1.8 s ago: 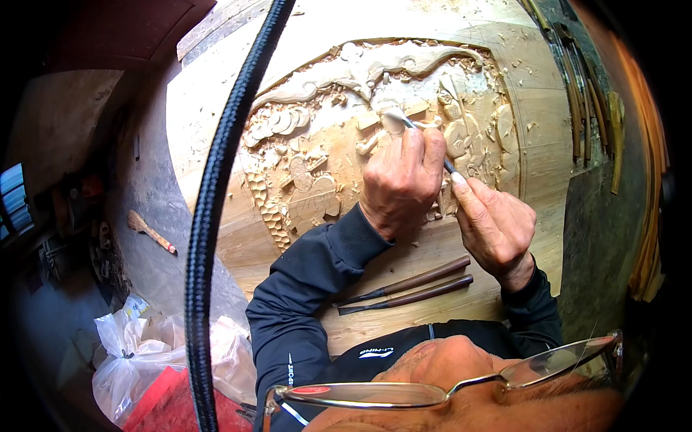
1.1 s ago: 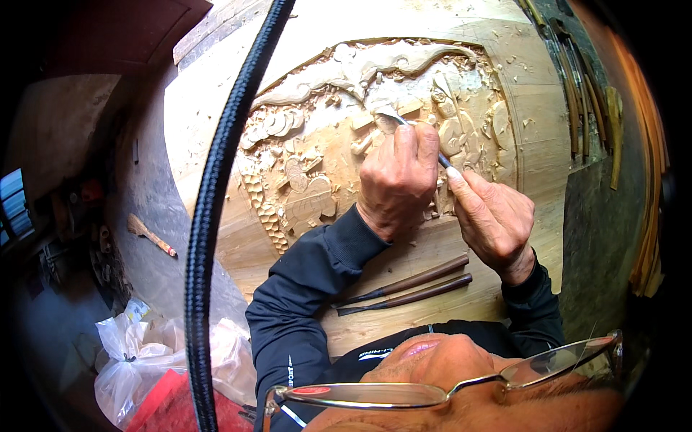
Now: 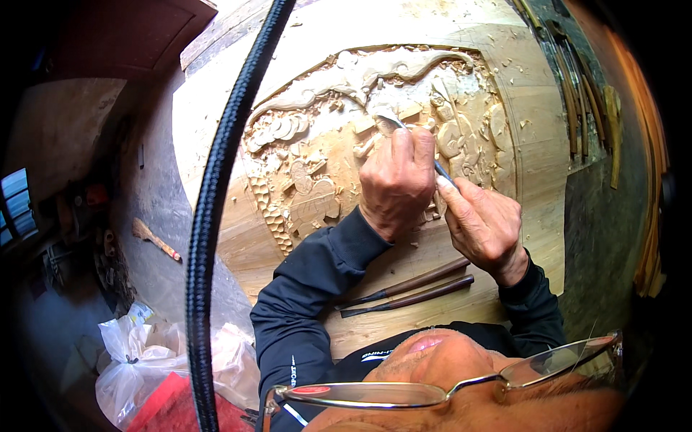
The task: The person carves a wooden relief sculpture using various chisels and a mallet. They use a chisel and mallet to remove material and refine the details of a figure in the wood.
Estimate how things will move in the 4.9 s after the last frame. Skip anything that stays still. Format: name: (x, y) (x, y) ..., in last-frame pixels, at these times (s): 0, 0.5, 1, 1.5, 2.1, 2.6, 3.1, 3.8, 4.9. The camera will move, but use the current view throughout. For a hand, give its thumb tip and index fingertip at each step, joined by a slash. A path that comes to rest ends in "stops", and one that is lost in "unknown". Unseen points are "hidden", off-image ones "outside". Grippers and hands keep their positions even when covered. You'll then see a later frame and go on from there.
long steel carving chisel: (439, 167) (435, 164) (439, 167) (458, 146) (502, 133) (501, 133) (501, 133) (501, 133) (491, 125)
left hand: (419, 150)/(418, 137) (417, 148)/(417, 135) (420, 153)/(421, 140) (436, 162)/(443, 140) (446, 201)/(459, 183) (443, 198)/(461, 184) (445, 193)/(454, 185) (446, 196)/(456, 183) (259, 228)/(229, 229)
right hand: (451, 198)/(444, 181) (454, 196)/(444, 177) (455, 196)/(448, 181) (478, 174)/(473, 156) (507, 165)/(510, 143) (505, 159)/(509, 138) (506, 158)/(508, 137) (505, 161)/(503, 145) (495, 144)/(492, 131)

